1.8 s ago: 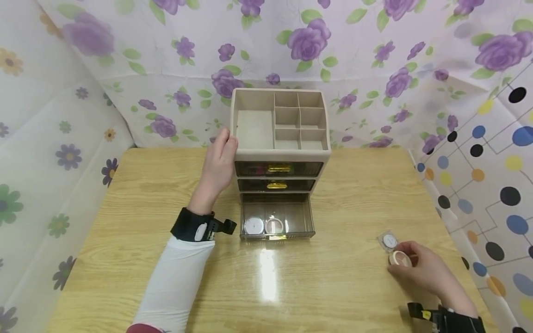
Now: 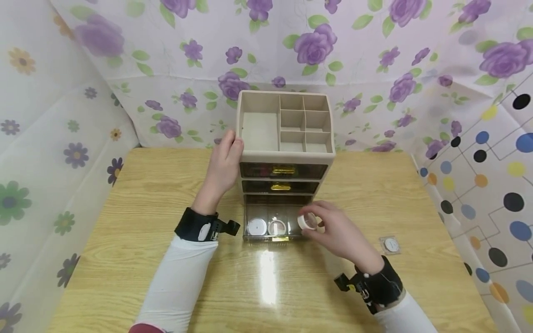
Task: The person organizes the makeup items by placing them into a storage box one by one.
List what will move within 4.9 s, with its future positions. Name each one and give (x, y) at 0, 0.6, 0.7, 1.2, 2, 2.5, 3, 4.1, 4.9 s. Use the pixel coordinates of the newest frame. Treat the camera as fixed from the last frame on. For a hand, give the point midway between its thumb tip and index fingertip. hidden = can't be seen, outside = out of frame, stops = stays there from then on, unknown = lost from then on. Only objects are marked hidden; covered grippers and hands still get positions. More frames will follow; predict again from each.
round beige makeup compact: (307, 221) (294, 221) (293, 221) (293, 224) (295, 226) stops
right hand: (296, 221) (287, 219) (286, 217) (289, 220) (285, 221) (283, 217) (299, 208) (378, 229) (380, 235)

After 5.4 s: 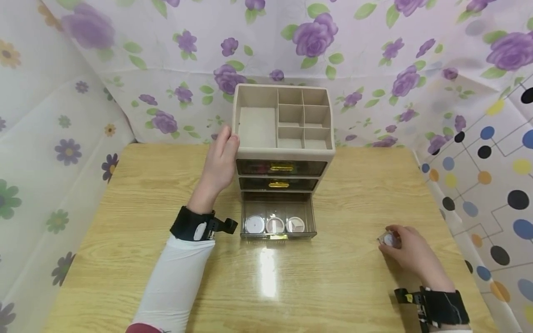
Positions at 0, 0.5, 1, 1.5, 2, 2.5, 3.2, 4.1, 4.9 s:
clear square case with silver eyeshadow: (388, 240) (386, 240) (377, 241) (350, 231) (307, 217) (287, 212) (279, 211) stops
right hand: (377, 236) (376, 235) (366, 236) (340, 224) (298, 217) (279, 210) (270, 210) (268, 209) (290, 217)

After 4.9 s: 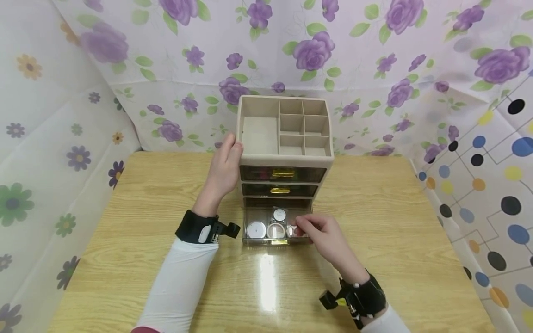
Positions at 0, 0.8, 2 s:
translucent drawer with gold handle: (279, 226) (279, 225) (277, 205)
right hand: (291, 221) (278, 249) (274, 209)

